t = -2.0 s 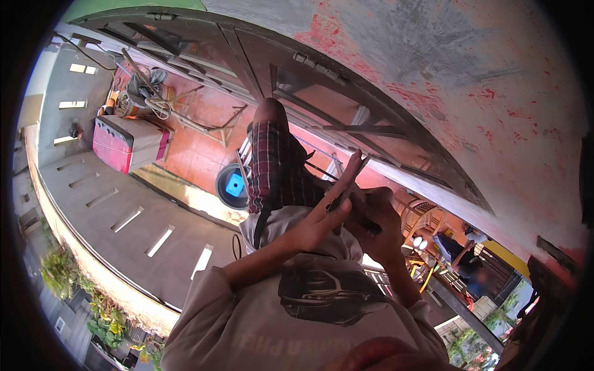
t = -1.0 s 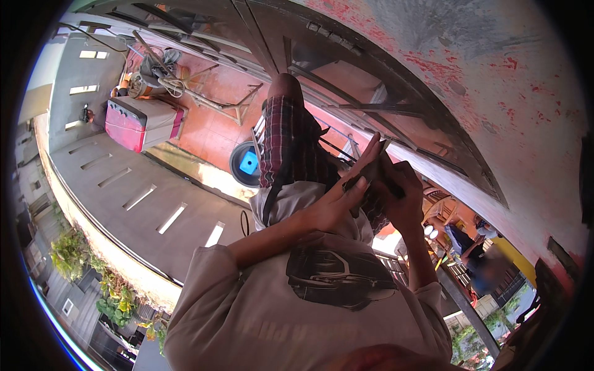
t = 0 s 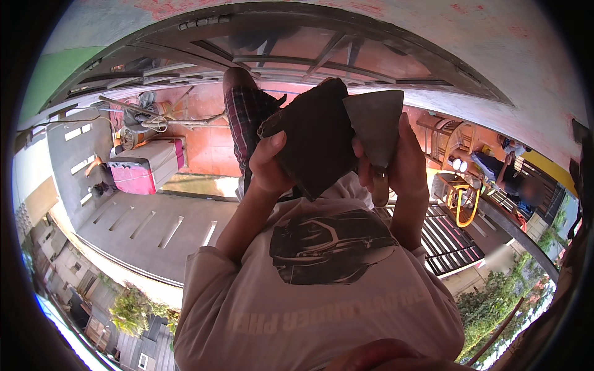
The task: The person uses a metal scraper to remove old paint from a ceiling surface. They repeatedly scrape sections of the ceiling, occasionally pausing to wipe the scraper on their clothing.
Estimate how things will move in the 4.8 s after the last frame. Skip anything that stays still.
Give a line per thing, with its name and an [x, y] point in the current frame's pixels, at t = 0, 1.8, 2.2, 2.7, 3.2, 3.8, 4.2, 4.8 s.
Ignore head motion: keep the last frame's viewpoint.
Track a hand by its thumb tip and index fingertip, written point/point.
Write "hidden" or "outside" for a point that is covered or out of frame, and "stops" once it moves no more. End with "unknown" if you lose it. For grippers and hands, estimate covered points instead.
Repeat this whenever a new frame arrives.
black sandpaper sheet: [312, 137] [327, 140] [319, 123] [319, 127] [325, 118] [325, 137] [323, 111] [314, 135]
metal scraper with wooden handle: [376, 132] [345, 133] [329, 131] [338, 122] [330, 140] [342, 125] [322, 133] [329, 118]
left hand: [272, 134]/[323, 96] [298, 133]/[329, 89] [281, 136]/[311, 88] [310, 154]/[307, 91] [302, 156]/[310, 96] [307, 161]/[319, 103] [302, 152]/[307, 99] [297, 158]/[303, 103]
right hand: [410, 111]/[358, 121] [326, 149]/[348, 100] [312, 139]/[332, 90] [321, 131]/[340, 96] [317, 143]/[334, 103] [323, 144]/[337, 108] [313, 140]/[326, 107] [313, 137]/[326, 110]

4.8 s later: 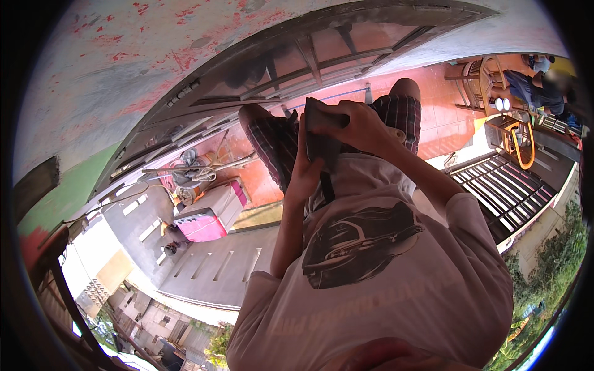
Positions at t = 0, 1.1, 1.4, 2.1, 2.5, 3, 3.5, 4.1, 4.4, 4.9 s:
black sandpaper sheet: [322, 139] [361, 114] [365, 117] [368, 114] [362, 92] [269, 153] [286, 160] [321, 170] [317, 174] [328, 160]
metal scraper with wooden handle: [327, 119] [391, 89] [395, 94] [401, 94] [412, 90] [307, 198] [308, 180] [331, 177] [329, 161] [330, 165]
left hand: [316, 165]/[299, 115] [237, 135]/[233, 138] [278, 128]/[280, 119] [269, 114]/[268, 106] [291, 119]/[292, 113] [239, 124]/[261, 83] [279, 113]/[303, 91] [312, 147]/[335, 129] [296, 144]/[331, 126] [304, 144]/[326, 128]
right hand: [318, 141]/[322, 113] [375, 105]/[379, 92] [379, 113]/[381, 94] [384, 109]/[389, 93] [384, 98]/[390, 85] [306, 213]/[281, 169] [307, 197]/[291, 157] [326, 187]/[318, 160] [326, 175]/[322, 152] [325, 178]/[322, 154]

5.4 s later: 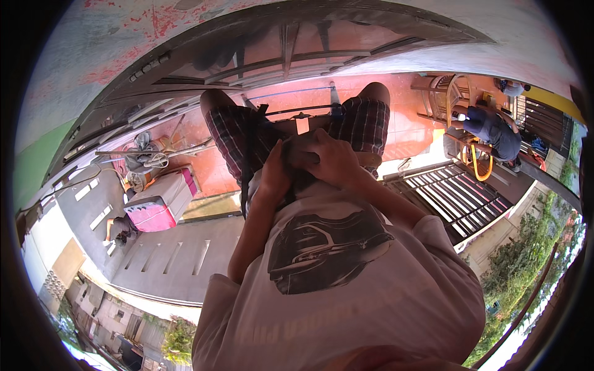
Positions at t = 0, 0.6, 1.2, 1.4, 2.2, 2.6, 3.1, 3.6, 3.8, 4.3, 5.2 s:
black sandpaper sheet: [301, 162] [301, 154] [300, 167] [298, 153] [297, 151] [299, 155] [307, 160] [300, 150] [297, 150] [285, 156] [289, 160]
metal scraper with wooden handle: [304, 156] [301, 163] [304, 149] [299, 160] [296, 158] [297, 165] [305, 122] [335, 132] [331, 134] [332, 138] [340, 134]
left hand: [291, 163]/[282, 139] [286, 150]/[291, 140] [287, 154]/[290, 140] [286, 155]/[290, 140] [284, 154]/[289, 139] [277, 151]/[292, 136] [287, 163]/[283, 140] [291, 157]/[287, 136] [273, 146]/[278, 130] [240, 141]/[281, 119] [253, 147]/[244, 145]
right hand: [299, 164]/[302, 147] [296, 167]/[295, 150] [298, 164]/[295, 146] [296, 167]/[294, 148] [294, 167]/[293, 148] [297, 179]/[290, 161] [301, 132]/[300, 111] [347, 104]/[322, 127] [341, 114]/[324, 125] [347, 132]/[342, 91] [335, 158]/[344, 100]

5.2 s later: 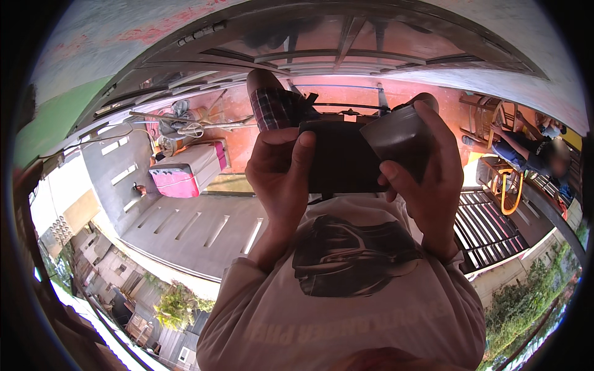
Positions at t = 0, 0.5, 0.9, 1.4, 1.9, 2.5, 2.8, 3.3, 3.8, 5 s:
black sandpaper sheet: [342, 158] [333, 166] [340, 171] [347, 168] [349, 167] [343, 169] [335, 174] [328, 168] [343, 164] [341, 172]
metal scraper with wooden handle: [399, 142] [360, 140] [363, 139] [359, 126] [367, 124] [376, 139] [365, 152] [356, 160] [372, 127] [371, 142]
left hand: [306, 137]/[296, 133] [312, 132]/[307, 123] [320, 137]/[321, 123] [320, 141]/[320, 127] [323, 146]/[326, 130] [331, 158]/[329, 143] [326, 155]/[323, 142] [321, 151]/[319, 137] [327, 155]/[325, 142] [331, 155]/[330, 143]
right hand: [389, 166]/[409, 108] [349, 164]/[356, 110] [346, 157]/[346, 120] [348, 150]/[347, 114] [355, 148]/[355, 106] [359, 173]/[372, 104] [354, 187]/[358, 116] [349, 183]/[350, 117] [359, 163]/[368, 95] [360, 173]/[368, 113]

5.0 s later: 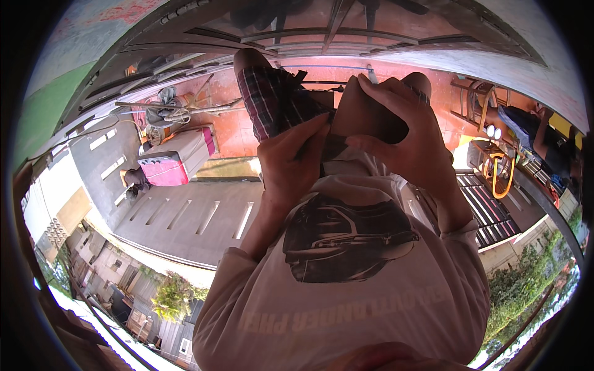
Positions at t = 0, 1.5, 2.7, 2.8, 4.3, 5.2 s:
black sandpaper sheet: [334, 147] [338, 154] [345, 169] [347, 165] [349, 153] [345, 167]
metal scraper with wooden handle: [366, 114] [368, 117] [365, 126] [368, 119] [387, 114] [363, 140]
left hand: [323, 129]/[322, 117] [326, 133]/[324, 120] [326, 140]/[330, 127] [326, 139]/[329, 126] [330, 135]/[330, 119] [331, 135]/[334, 121]
right hand: [354, 147]/[362, 84] [360, 146]/[363, 80] [354, 146]/[366, 95] [353, 147]/[364, 95] [387, 133]/[380, 103] [357, 126]/[361, 107]

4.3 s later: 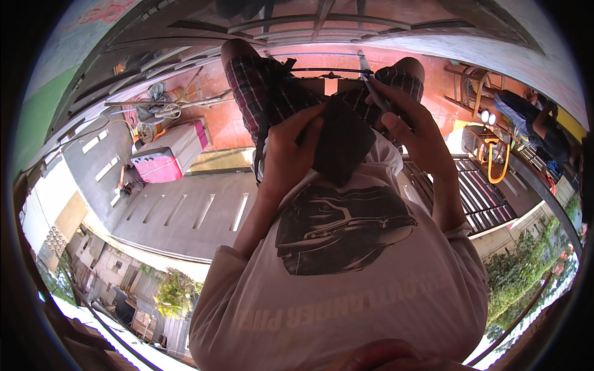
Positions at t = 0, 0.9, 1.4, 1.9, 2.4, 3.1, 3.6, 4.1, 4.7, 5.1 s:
black sandpaper sheet: [342, 141] [338, 155] [334, 159] [340, 123] [364, 19] [367, 18] [352, 9] [360, 6] [371, 2] [383, 3]
metal scraper with wooden handle: [380, 99] [355, 127] [352, 131] [384, 131] [400, 61] [406, 64] [414, 48] [409, 31] [420, 31] [429, 33]
left hand: [321, 123]/[321, 106] [322, 123]/[324, 108] [320, 125]/[323, 111] [331, 83]/[329, 55] [321, 11]/[317, 6] outside outside outside outside outside
right hand: [381, 119]/[372, 89] [349, 113]/[353, 93] [344, 129]/[345, 113] [351, 103]/[352, 98] [397, 15]/[391, 45] [401, 23]/[403, 53] [412, 3]/[398, 9] outside outside outside

